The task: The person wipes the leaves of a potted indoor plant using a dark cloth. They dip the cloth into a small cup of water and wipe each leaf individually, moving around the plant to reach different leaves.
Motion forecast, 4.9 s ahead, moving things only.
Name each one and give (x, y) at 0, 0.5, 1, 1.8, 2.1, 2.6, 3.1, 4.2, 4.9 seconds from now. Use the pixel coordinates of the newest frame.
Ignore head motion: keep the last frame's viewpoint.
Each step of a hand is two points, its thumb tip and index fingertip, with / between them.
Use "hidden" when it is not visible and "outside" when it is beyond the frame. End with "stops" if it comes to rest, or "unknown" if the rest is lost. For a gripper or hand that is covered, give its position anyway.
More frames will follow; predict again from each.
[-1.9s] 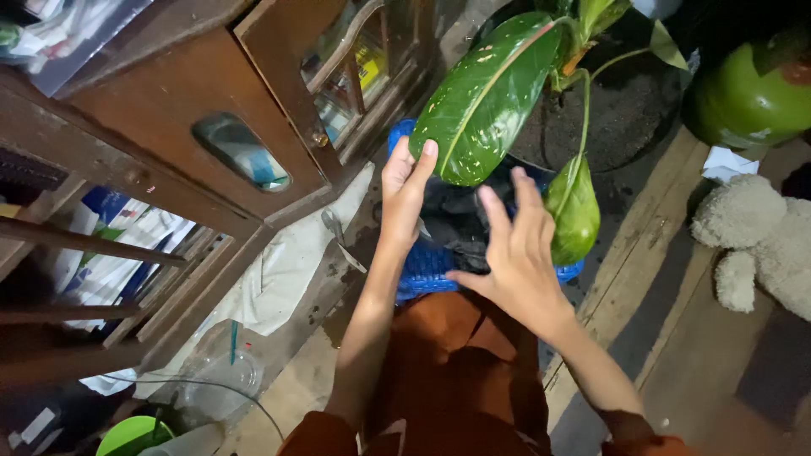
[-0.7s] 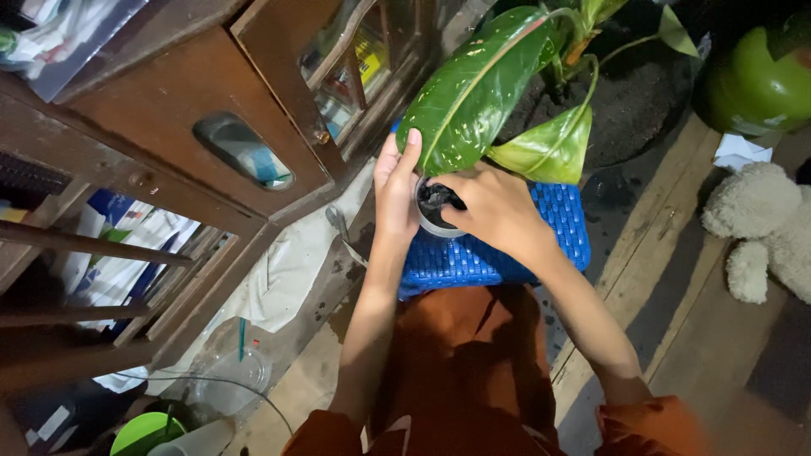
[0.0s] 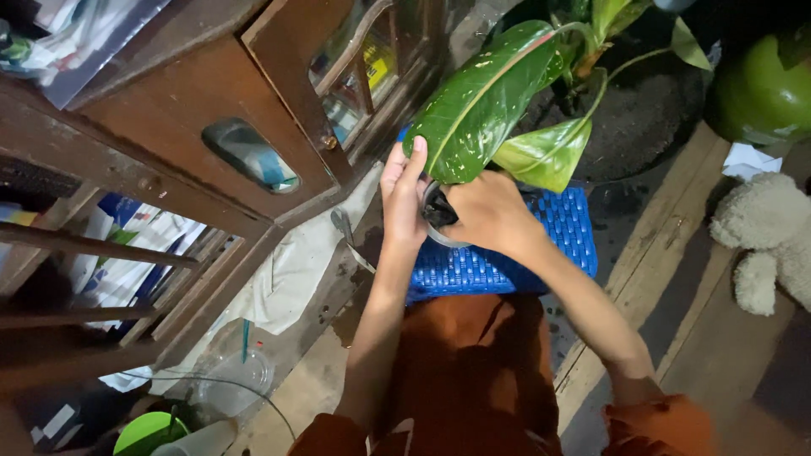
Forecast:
dark striped cloth: (438, 206) (461, 205) (527, 154) (608, 7) (596, 20) (611, 28) (610, 45) (517, 125) (494, 136)
large speckled green leaf: (479, 104) (481, 106) (476, 102) (492, 133) (494, 137) (496, 139) (487, 146) (459, 179) (448, 181)
left hand: (416, 137)/(424, 136) (415, 140)/(426, 140) (434, 158)/(434, 158) (450, 174)/(442, 187) (453, 177)/(442, 194) (452, 179)/(436, 199) (449, 179)/(437, 199) (448, 180)/(442, 195) (443, 184)/(438, 199)
right hand: (446, 230)/(462, 201) (461, 224)/(481, 182) (512, 159)/(554, 108) outside outside outside (599, 22)/outside (510, 125)/(539, 62) (489, 139)/(509, 88)

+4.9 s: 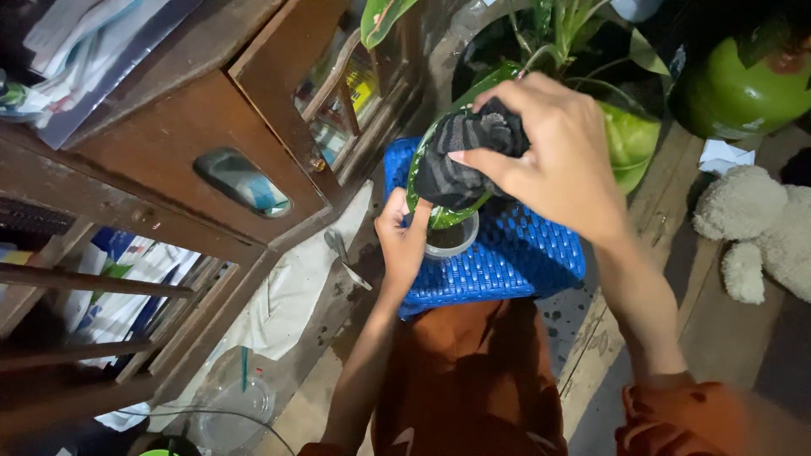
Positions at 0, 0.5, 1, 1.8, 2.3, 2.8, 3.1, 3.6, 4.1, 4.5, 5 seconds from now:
dark striped cloth: (469, 152) (556, 47) (526, 69) (571, 63) (535, 97) (534, 105) (534, 109) (534, 128) (484, 187) (543, 81) (509, 157)
large speckled green leaf: (431, 196) (471, 159) (464, 167) (461, 157) (458, 169) (451, 165) (450, 164) (447, 160) (458, 139) (454, 154) (441, 153)
right hand: (464, 155)/(479, 107) (568, 34)/outside (541, 63)/(576, 27) (573, 51)/(624, 12) (537, 85)/(567, 52) (532, 109)/(569, 63) (527, 108)/(569, 66) (524, 131)/(561, 90) (490, 191)/(497, 157) (552, 79)/(589, 37) (501, 156)/(533, 132)

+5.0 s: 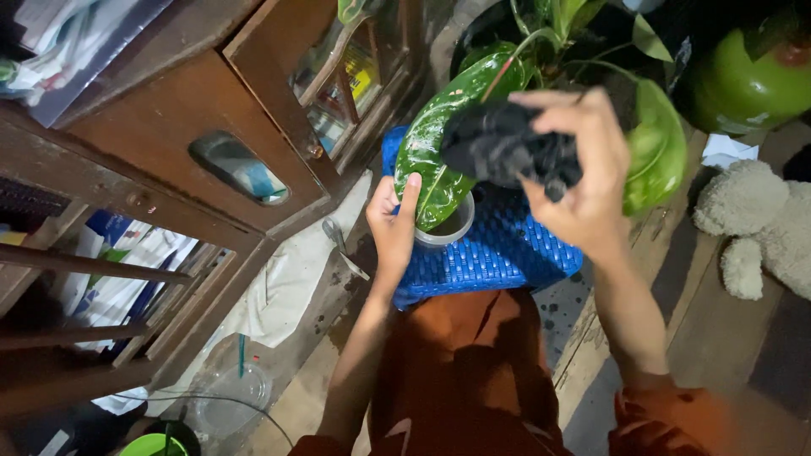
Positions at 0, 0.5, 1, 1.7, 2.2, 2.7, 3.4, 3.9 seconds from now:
dark striped cloth: (509, 146) (531, 163) (540, 164) (528, 149) (470, 192) (485, 124) (575, 98) (525, 35)
large speckled green leaf: (441, 142) (448, 141) (449, 143) (446, 154) (470, 125) (445, 171) (457, 152) (458, 157)
left hand: (415, 181)/(417, 194) (416, 179)/(418, 198) (414, 181)/(418, 198) (420, 182)/(423, 198) (415, 192)/(429, 205) (418, 195)/(428, 208) (419, 195)/(419, 214) (417, 195)/(424, 210)
right hand: (502, 145)/(535, 119) (537, 194)/(583, 166) (551, 164)/(601, 187) (536, 155)/(590, 164) (471, 182)/(512, 179) (485, 114)/(528, 114) (586, 79)/(643, 73) (516, 11)/outside

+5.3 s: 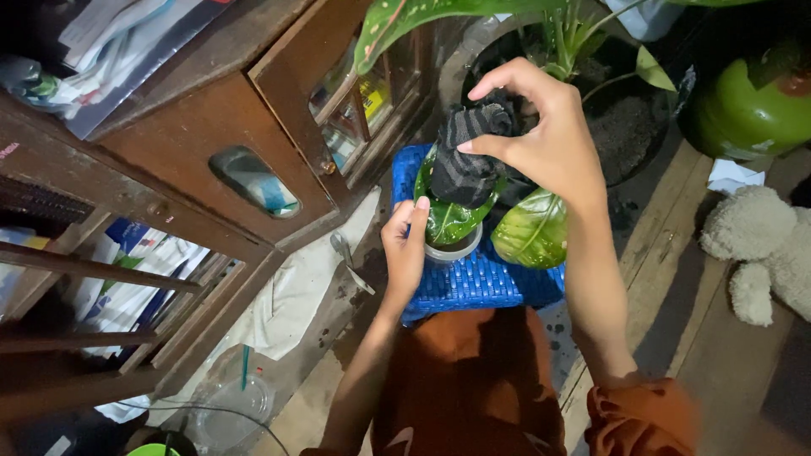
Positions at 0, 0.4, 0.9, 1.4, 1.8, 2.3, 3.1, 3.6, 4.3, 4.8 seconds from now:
dark striped cloth: (471, 152) (466, 163) (461, 169) (450, 200) (452, 208) (452, 217) (479, 162) (625, 71) (593, 92) (580, 88)
large speckled green leaf: (446, 209) (445, 216) (495, 125) (495, 125) (495, 125) (501, 137) (476, 111) (463, 154) (482, 151) (485, 194)
left hand: (423, 205)/(421, 231) (410, 205)/(417, 229) (408, 206)/(402, 217) (407, 203)/(426, 188) (405, 194)/(434, 179) (465, 164)/(466, 135) (438, 133)/(452, 129) (441, 140)/(456, 127) (461, 160)/(470, 137) (437, 129)/(469, 80)
right hand: (470, 149)/(481, 99) (464, 167)/(465, 116) (458, 178)/(461, 133) (447, 195)/(447, 154) (449, 216)/(445, 170) (449, 219)/(451, 178) (490, 156)/(516, 116) (664, 27)/(752, 6) (616, 69)/(682, 46) (584, 64)/(652, 17)

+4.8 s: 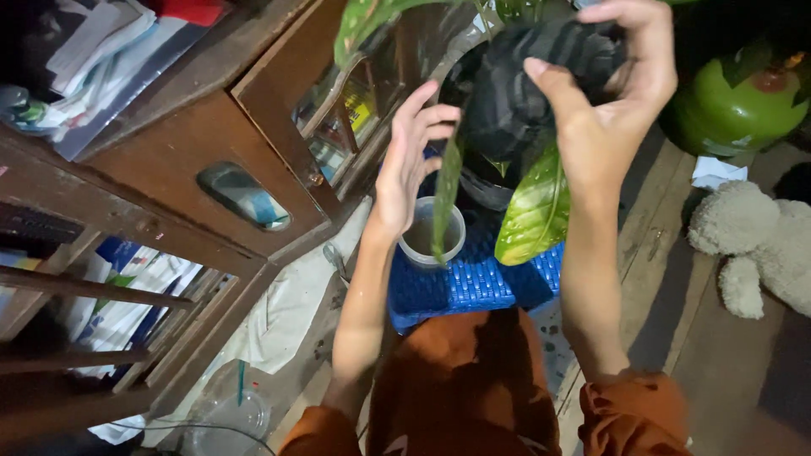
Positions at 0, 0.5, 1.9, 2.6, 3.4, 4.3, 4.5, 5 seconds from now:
dark striped cloth: (532, 89) (483, 94) (453, 144) (452, 148) (415, 219) (437, 186) (471, 173) (502, 141)
large speckled green leaf: (447, 190) (424, 195) (421, 213) (423, 208) (441, 160) (423, 163) (418, 179) (426, 185)
left hand: (405, 132)/(437, 86) (431, 123)/(461, 112) (413, 139)/(462, 98) (395, 141)/(446, 105) (387, 140)/(438, 111) (376, 138)/(432, 106) (380, 148)/(435, 118) (383, 152)/(429, 130)
right hand: (536, 66)/(588, 21) (469, 61)/(492, 13) (433, 200)/(469, 111) (454, 175)/(442, 146) (420, 243)/(409, 226) (433, 212)/(437, 186) (465, 199)/(462, 175) (505, 158)/(493, 149)

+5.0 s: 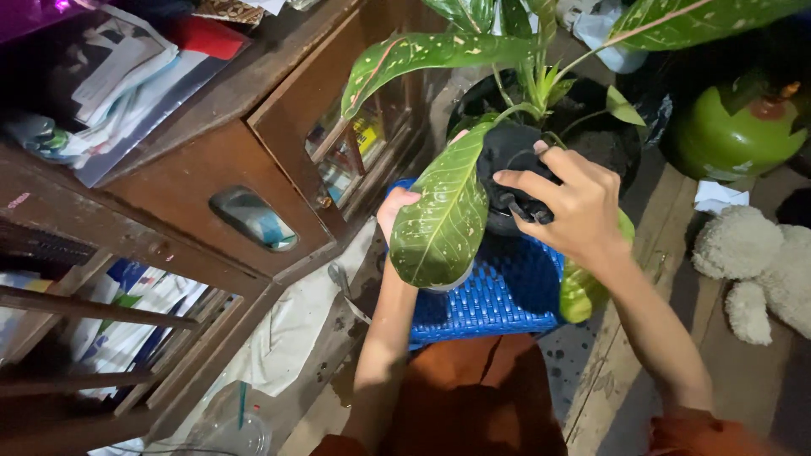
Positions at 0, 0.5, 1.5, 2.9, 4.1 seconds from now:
dark striped cloth: (514, 171) (521, 184) (519, 189) (466, 212) (444, 257)
large speckled green leaf: (441, 213) (437, 215) (447, 215) (450, 203) (445, 182)
left hand: (396, 179)/(440, 157) (402, 179)/(438, 161) (416, 197)/(440, 182) (375, 163)/(454, 128) (374, 178)/(432, 154)
right hand: (517, 186)/(506, 179) (517, 201)/(509, 168) (515, 210)/(508, 177) (470, 238)/(464, 210) (441, 279)/(442, 256)

